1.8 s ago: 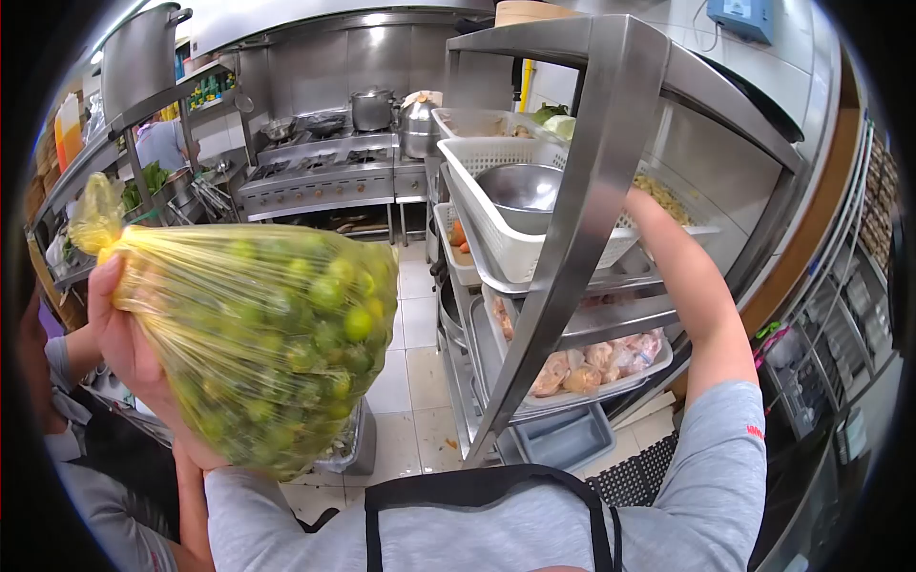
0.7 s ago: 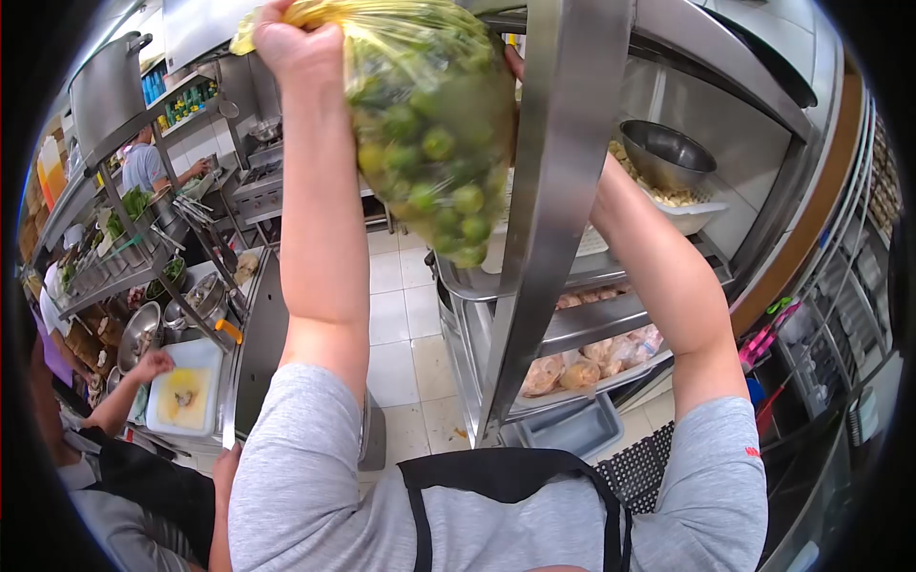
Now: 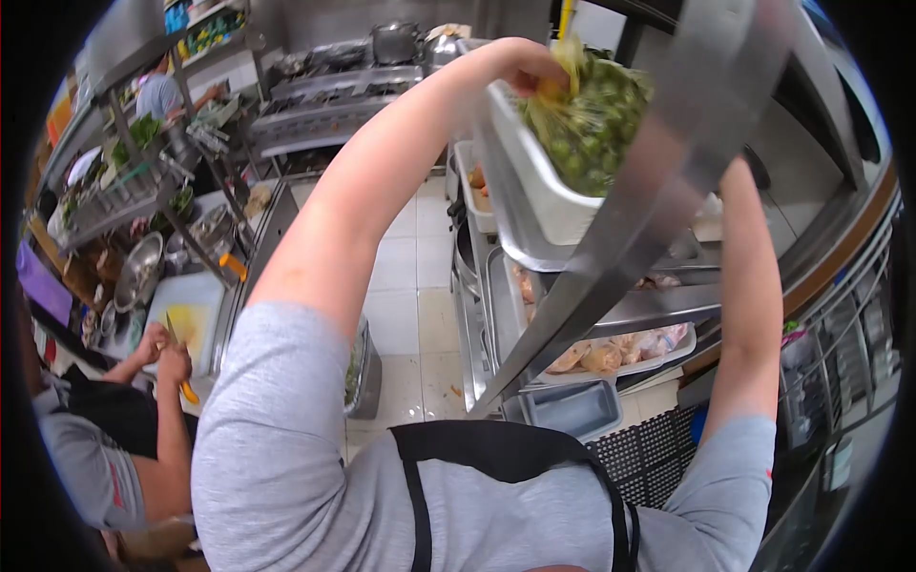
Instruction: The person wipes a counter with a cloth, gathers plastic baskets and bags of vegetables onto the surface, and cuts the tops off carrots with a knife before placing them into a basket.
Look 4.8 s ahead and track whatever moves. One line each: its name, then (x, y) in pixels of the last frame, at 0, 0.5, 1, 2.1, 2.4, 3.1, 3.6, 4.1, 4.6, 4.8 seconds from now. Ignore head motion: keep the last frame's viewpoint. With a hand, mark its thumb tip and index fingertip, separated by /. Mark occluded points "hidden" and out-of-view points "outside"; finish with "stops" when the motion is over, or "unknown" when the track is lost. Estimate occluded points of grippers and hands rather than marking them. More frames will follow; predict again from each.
yellow bag of small limes: (590, 122) (554, 105) (554, 105) (554, 105) (554, 105) (554, 105) hidden hidden hidden hidden
white paper-lined basket of carrots: (475, 186) (475, 186) (503, 182) (365, 368) (349, 446) (324, 550) outside outside (151, 533) (157, 532)
left hand: (562, 76)/(553, 74) (435, 137)/(426, 150) (485, 185)/(480, 195) (338, 408)/(334, 390) (341, 488)/(334, 473) outside outside outside (164, 565)/(160, 557) (163, 559)/(162, 554)
right hand: (682, 97)/(679, 91) (772, 252)/(777, 238) (743, 418)/(750, 416) (748, 370)/(744, 330) (512, 460)/(469, 434) (238, 416)/(223, 406) (220, 537)/(235, 536) (169, 564)/(169, 566) (141, 532)/(139, 527) (133, 515)/(131, 511)

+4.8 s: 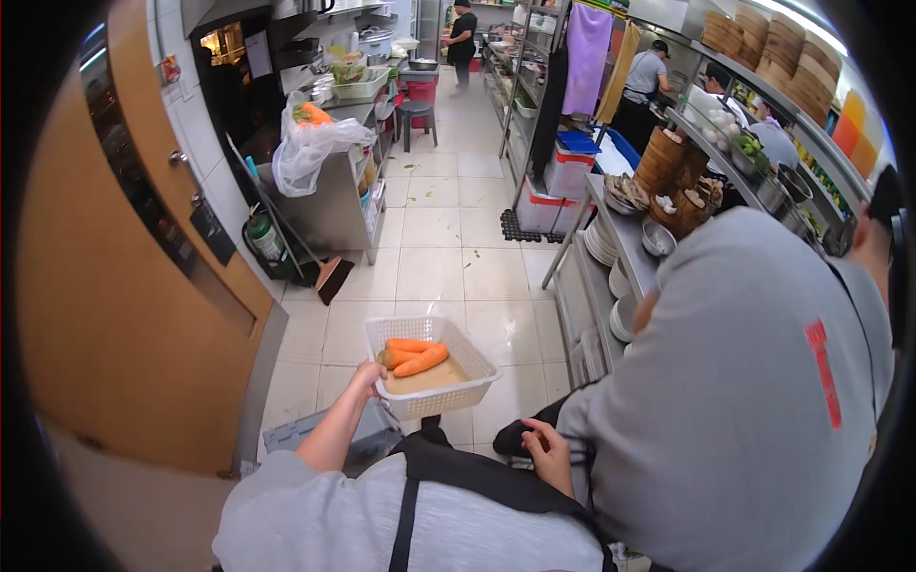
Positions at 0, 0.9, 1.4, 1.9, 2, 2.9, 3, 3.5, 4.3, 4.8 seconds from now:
white paper-lined basket of carrots: (429, 365) (456, 189) (426, 148) (425, 113) (430, 109) (432, 73) (434, 70) (430, 64) (438, 60) (429, 56)
light green cloth: hidden hidden hidden hidden hidden (373, 70) (373, 70) (373, 70) (399, 68) (413, 79)
left hand: (385, 374)/(386, 358) (419, 185)/(424, 183) (399, 144)/(400, 143) (402, 107)/(404, 107) (406, 104)/(409, 104) (416, 68)/(418, 69) (420, 63)/(421, 65) (402, 56)/(398, 59) (397, 60)/(396, 61) (411, 71)/(411, 71)
right hand: (525, 435)/(525, 422) (538, 330)/(545, 336) (501, 171)/(506, 173) (492, 178)/(496, 182) (494, 169)/(497, 173) (450, 69)/(449, 71) (452, 66)/(452, 68) (446, 56)/(444, 57) (450, 52)/(450, 54) (441, 47)/(440, 49)

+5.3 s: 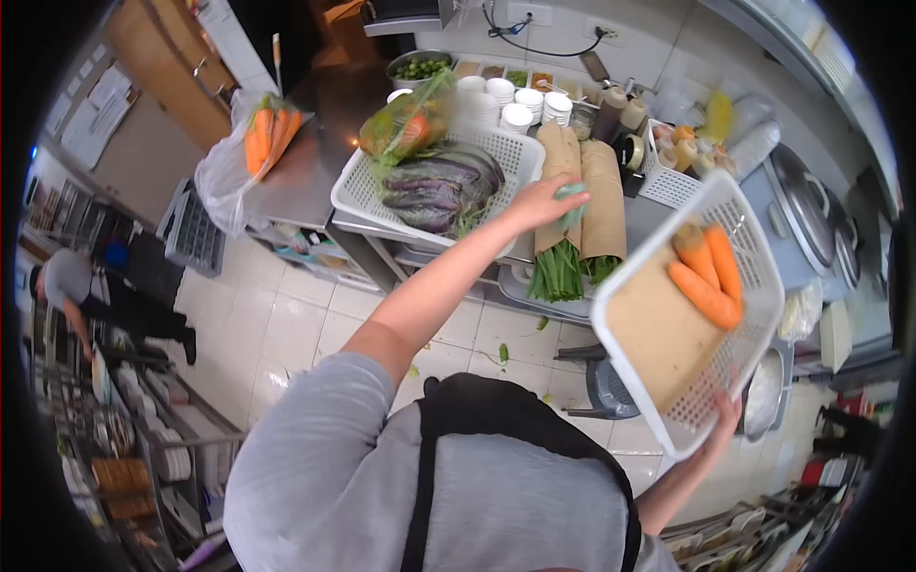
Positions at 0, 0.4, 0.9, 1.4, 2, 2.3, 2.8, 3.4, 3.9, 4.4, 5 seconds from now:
white paper-lined basket of carrots: (687, 312) (478, 219) (273, 172) (251, 241) (271, 205) (304, 176) (307, 159) stops
light green cloth: (570, 200) (553, 180) (534, 158) stops
steel kitchen knife: hidden hidden hidden hidden (660, 93) (600, 140) (327, 81) (245, 124) (236, 133) (241, 107) (244, 104)
left hand: (573, 198)/(563, 190) (365, 228)/(384, 191) (212, 237)/(207, 203) (209, 289)/(205, 269) (227, 230)/(235, 210) (259, 198)/(268, 179) (245, 137)/(246, 140) (246, 127)/(247, 128) (237, 129)/(238, 129) (244, 124)/(242, 126) (240, 113)/(239, 111)
right hand: (720, 395)/(732, 366) (550, 278)/(558, 246) (626, 92)/(629, 90) (623, 95)/(623, 95) (677, 107)/(682, 108) (601, 154)/(607, 148) (316, 104)/(328, 94) (245, 142)/(247, 127) (235, 147)/(239, 132) (236, 130)/(244, 117) (252, 117)/(254, 107)

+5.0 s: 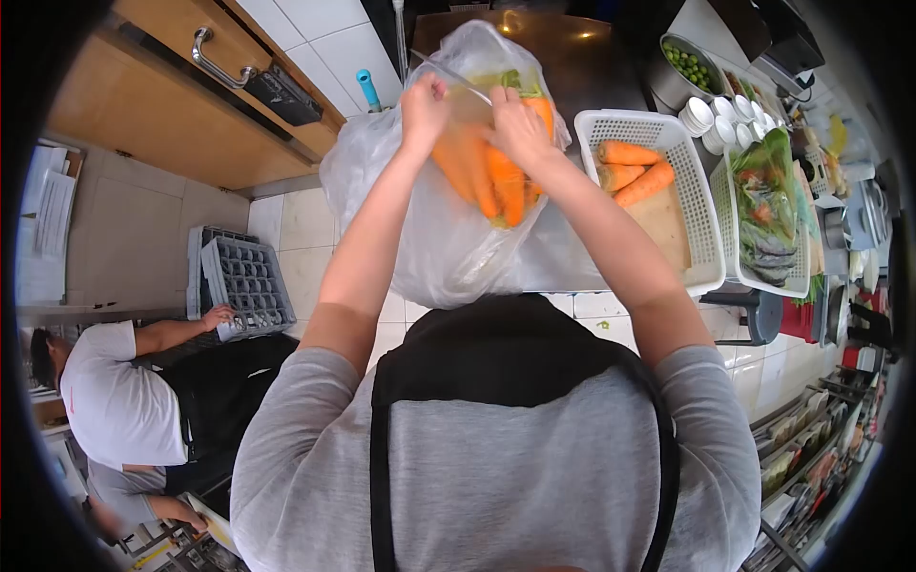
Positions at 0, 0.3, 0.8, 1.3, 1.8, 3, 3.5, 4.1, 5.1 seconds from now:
steel kitchen knife: (458, 79) (539, 38) (562, 48) (512, 159) (521, 214) (635, 149) (603, 161) (582, 194) (494, 224)
plastic bag of carrots: (458, 160) (463, 158) (456, 159) (453, 160) (457, 162) (474, 174) stops
thick orange carrot: (507, 179) (507, 179) (507, 179) (507, 179) (507, 179) (529, 183) (533, 189) (510, 219) (489, 249)
left hand: (441, 99)/(438, 95) (419, 109)/(415, 108) (407, 136)/(394, 139) (478, 197)/(476, 188) (485, 193)/(482, 189) (525, 164)/(483, 146) (522, 161)/(480, 151) (487, 157)/(461, 142) (481, 248)/(458, 226)
right hand: (502, 111)/(505, 90) (568, 74)/(568, 66) (552, 92)/(571, 85) (505, 187)/(518, 177) (535, 248)/(536, 246) (627, 179)/(636, 181) (610, 202)/(613, 204) (594, 234)/(593, 225) (489, 236)/(501, 234)

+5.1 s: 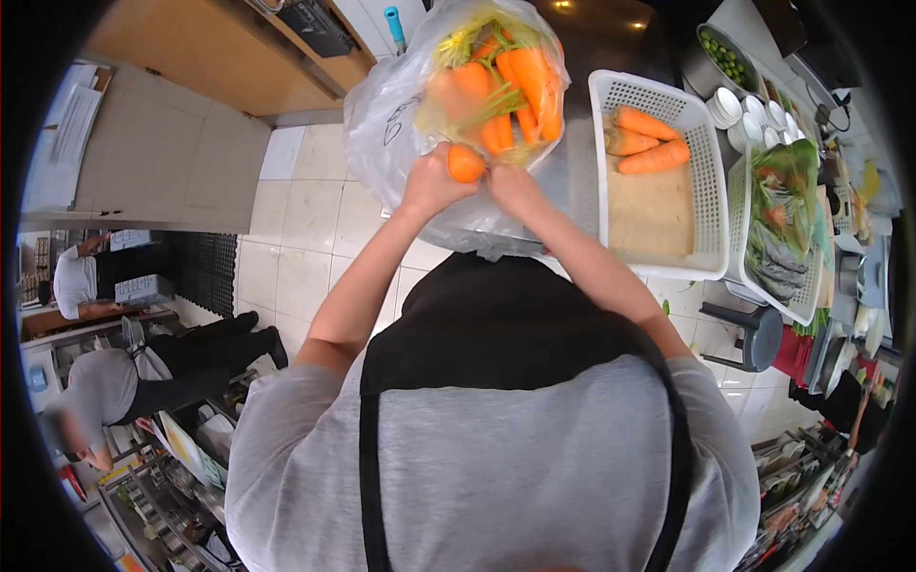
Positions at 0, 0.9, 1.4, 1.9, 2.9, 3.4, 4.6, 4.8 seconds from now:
steel kitchen knife: (487, 157) (734, 214) (599, 148) (522, 154) (596, 136) (730, 188) (548, 154) (546, 155)
thick orange carrot: (464, 163) (699, 218) (699, 218) (699, 218) (699, 218) (662, 185) (645, 187) (645, 187)
thick orange carrot: hidden (485, 95) (468, 107) (413, 147) (487, 140) (661, 204) stops
left hand: (468, 177)/(448, 152) (611, 124)/(603, 114) (488, 65)/(466, 71) (437, 128)/(431, 123) (518, 129)/(513, 116) (657, 184)/(651, 166) (473, 99)/(437, 88) (466, 84)/(453, 76)
right hand: (479, 168)/(493, 170) (721, 233)/(709, 246) (609, 192)/(617, 206) (542, 191)/(552, 199) (597, 163)/(598, 174) (720, 212)/(706, 227) (561, 190)/(571, 205) (559, 189)/(568, 201)

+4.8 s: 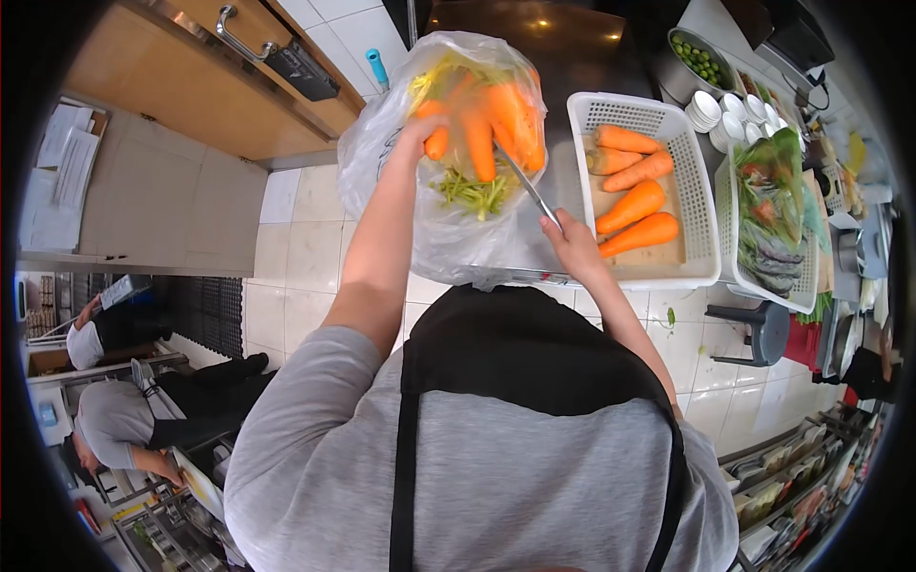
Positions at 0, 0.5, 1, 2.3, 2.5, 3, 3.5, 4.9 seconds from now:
steel kitchen knife: (530, 187) (489, 190) (472, 188) (660, 170) (666, 186) (498, 133) (502, 133) (505, 162)
thick orange carrot: (434, 132) (407, 186) (442, 182) (624, 221) (634, 244) (634, 227) stops
thick orange carrot: (478, 143) (478, 143) (478, 143) (478, 143) (478, 143) (478, 143) (474, 135) (416, 134)
left hand: (448, 122)/(436, 115) (409, 211)/(406, 178) (431, 212)/(423, 172) (581, 150)/(583, 144) (452, 166)/(454, 158) (481, 160)/(469, 153) (491, 139)/(470, 129) (435, 153)/(423, 127)
right hand: (545, 219)/(556, 229) (501, 209)/(515, 214) (462, 188)/(476, 192) (643, 205)/(665, 207) (651, 228)/(674, 224) (492, 150)/(498, 148) (495, 161)/(502, 161) (512, 174)/(517, 182)

